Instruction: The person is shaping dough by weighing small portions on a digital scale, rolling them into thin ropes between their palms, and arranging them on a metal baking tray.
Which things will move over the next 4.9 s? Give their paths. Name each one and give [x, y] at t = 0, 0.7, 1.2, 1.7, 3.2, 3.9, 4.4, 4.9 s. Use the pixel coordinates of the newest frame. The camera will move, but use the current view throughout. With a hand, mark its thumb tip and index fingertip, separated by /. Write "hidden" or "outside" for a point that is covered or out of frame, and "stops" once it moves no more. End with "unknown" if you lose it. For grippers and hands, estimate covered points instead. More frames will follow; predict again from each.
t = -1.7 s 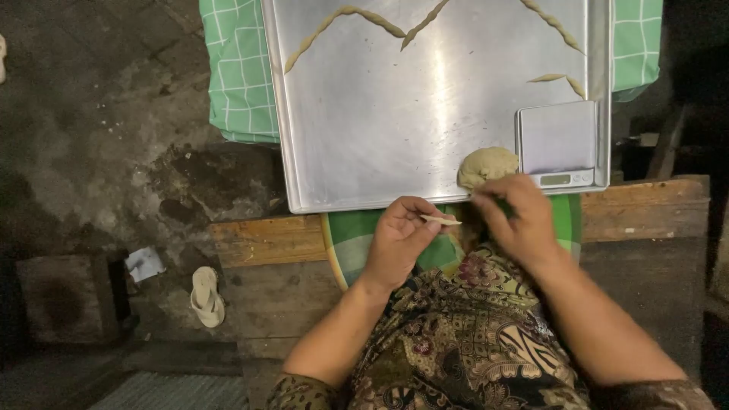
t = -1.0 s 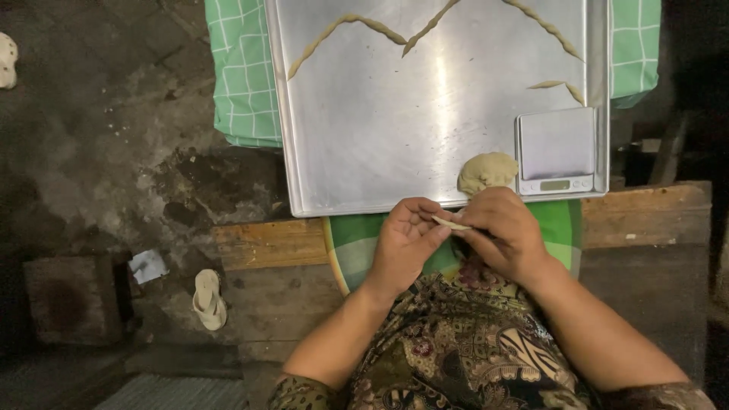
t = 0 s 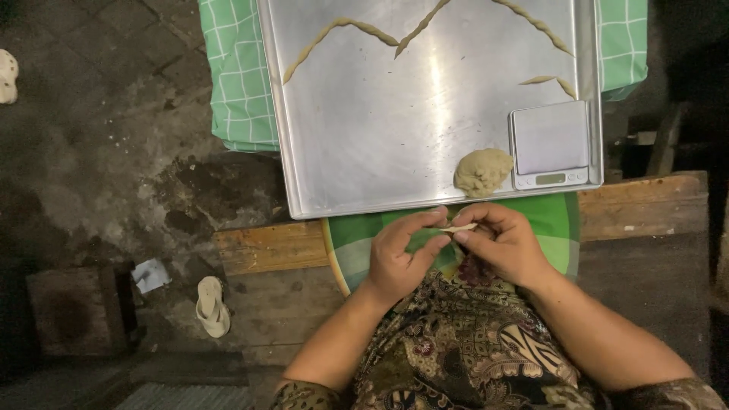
short tapered dough rope: [458, 229] [411, 228] [393, 208] [390, 210] hidden [417, 209] [408, 205] [399, 202]
left hand: [448, 238]/[443, 217] [350, 198]/[425, 148] [313, 201]/[385, 120] [303, 211]/[374, 122] [367, 175]/[436, 151] [343, 178]/[421, 134] [343, 215]/[382, 167] [326, 174]/[399, 126]
right hand: [454, 235]/[456, 223] [407, 236]/[408, 223] [394, 262]/[419, 179] [382, 269]/[407, 172] [355, 162]/[392, 120] [448, 202]/[476, 95] [353, 207]/[399, 104] [402, 210]/[410, 189]

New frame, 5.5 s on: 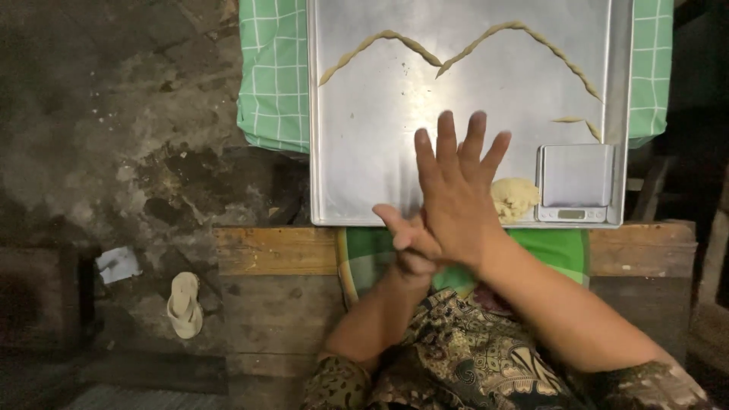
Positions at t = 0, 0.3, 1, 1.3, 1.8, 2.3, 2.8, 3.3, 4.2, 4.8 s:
short tapered dough rope: hidden hidden [463, 217] [498, 197] [534, 197] [528, 193] [552, 169] [552, 122] [549, 131] [550, 129]
left hand: [373, 228]/[425, 135] [375, 219]/[425, 159] [399, 182]/[480, 141] [473, 172]/[497, 165] [527, 199]/[524, 190] [516, 188]/[521, 171] [539, 151]/[547, 150] [557, 122]/[549, 121] [543, 124]/[542, 120] [544, 123]/[543, 119]
right hand: [379, 222]/[425, 134] [405, 205]/[443, 129] [463, 223]/[470, 208] [498, 204]/[505, 196] [525, 206]/[535, 193] [532, 202]/[539, 192] [555, 179]/[563, 171] [586, 166]/[603, 156] [601, 168]/[612, 162] [601, 168]/[611, 162]

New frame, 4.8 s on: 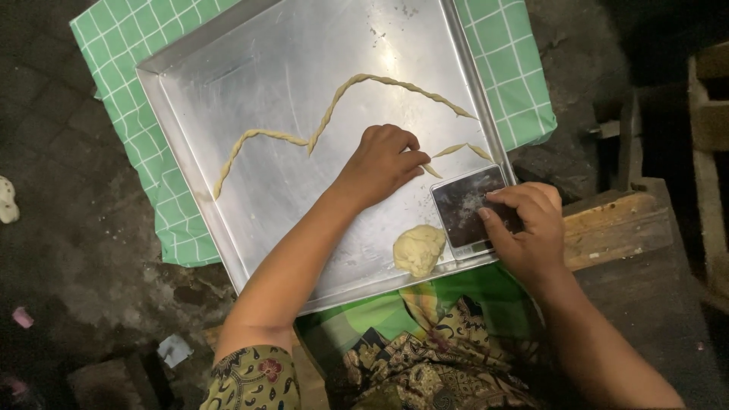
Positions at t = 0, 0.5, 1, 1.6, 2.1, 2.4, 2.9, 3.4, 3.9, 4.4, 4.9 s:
left hand: [421, 167]/[421, 161] [433, 168]/[430, 161] [417, 160]/[418, 157] [421, 162]/[419, 158] [421, 157]/[421, 155] [421, 159]/[422, 155] [435, 171]/[434, 164] [440, 172]/[437, 164] [425, 160]/[422, 153] [424, 158]/[420, 154] [421, 155]/[419, 151]
right hand: [481, 207]/[487, 199] [480, 208]/[486, 199] [472, 191]/[477, 181] [443, 155]/[447, 151] [442, 155]/[446, 151] [443, 154]/[446, 152] [450, 155]/[451, 151] [456, 153]/[455, 149] [439, 188]/[454, 173] [436, 199]/[454, 176] [473, 164]/[476, 152]

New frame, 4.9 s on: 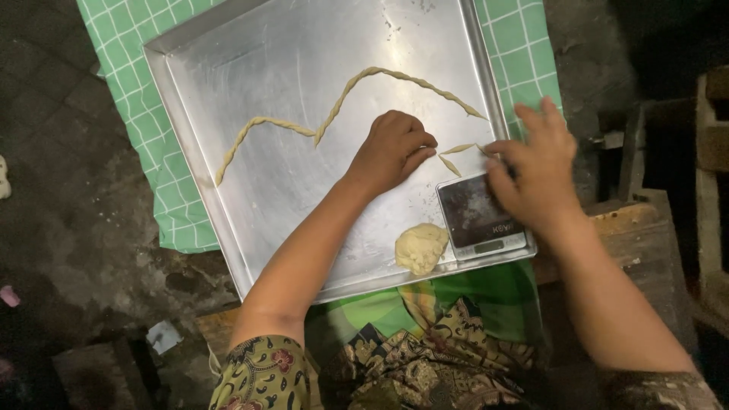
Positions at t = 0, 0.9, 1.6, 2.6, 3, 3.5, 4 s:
left hand: [433, 152]/[432, 147] [430, 153]/[446, 147] [403, 224]/[413, 199] [434, 251]/[437, 239] [439, 250]/[437, 236] [439, 248]/[437, 236] [431, 255]/[425, 231]
right hand: [486, 164]/[490, 152] [492, 159]/[486, 150] [465, 237]/[465, 224] [443, 249]/[446, 246] [457, 242]/[457, 237] [446, 245]/[445, 236] [481, 216]/[478, 211]

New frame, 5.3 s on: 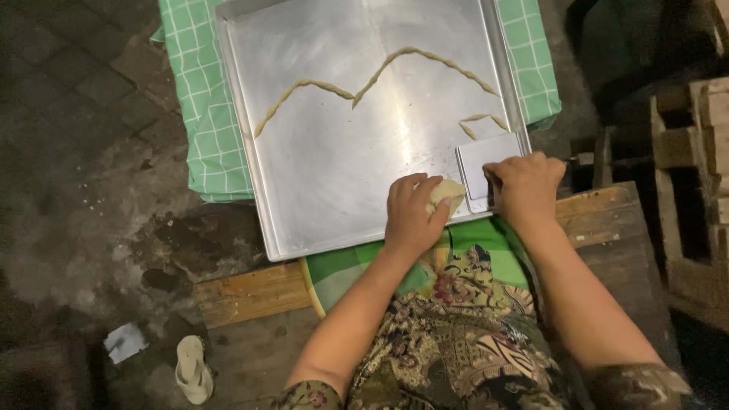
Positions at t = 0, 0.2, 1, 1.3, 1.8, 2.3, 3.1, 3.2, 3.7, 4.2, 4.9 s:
left hand: [444, 198]/[438, 180] [404, 194]/[424, 168] [333, 215]/[385, 163] [326, 222]/[370, 174] [303, 256]/[331, 227] [311, 278]/[323, 166] [303, 218]/[363, 168] [305, 218]/[369, 169] [293, 234]/[357, 164] [330, 306]/[314, 208] [298, 228]/[352, 170]
right hand: [490, 178]/[487, 170] [445, 216]/[441, 209] [342, 377]/[311, 218] [353, 389]/[282, 244] [332, 314]/[302, 186] [343, 211]/[349, 105] [388, 174]/[380, 142] [378, 226]/[370, 201] [366, 243]/[372, 199] [336, 277]/[346, 175] [394, 201]/[395, 168]

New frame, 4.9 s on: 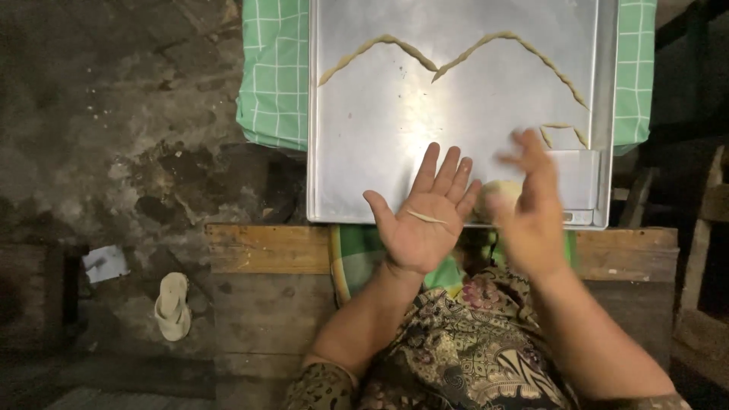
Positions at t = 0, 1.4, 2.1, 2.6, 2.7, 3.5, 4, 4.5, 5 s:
short tapered dough rope: [426, 216] [472, 219] [488, 208] [478, 210] [479, 213] [474, 219] [474, 221] [473, 227] [467, 218]
left hand: [364, 193]/[435, 145] [453, 216]/[454, 209] [462, 206]/[465, 179] [468, 210]/[469, 207] [465, 211]/[466, 208] [474, 220]/[474, 209] [471, 225]/[472, 216] [471, 229]/[468, 219] [464, 220]/[463, 209]
right hand: [498, 189]/[499, 155] [467, 226]/[470, 214] [485, 213]/[488, 203] [489, 218]/[492, 207] [490, 216]/[492, 208] [478, 224]/[480, 213] [475, 229]/[477, 219] [479, 232]/[481, 223] [469, 220]/[472, 213]

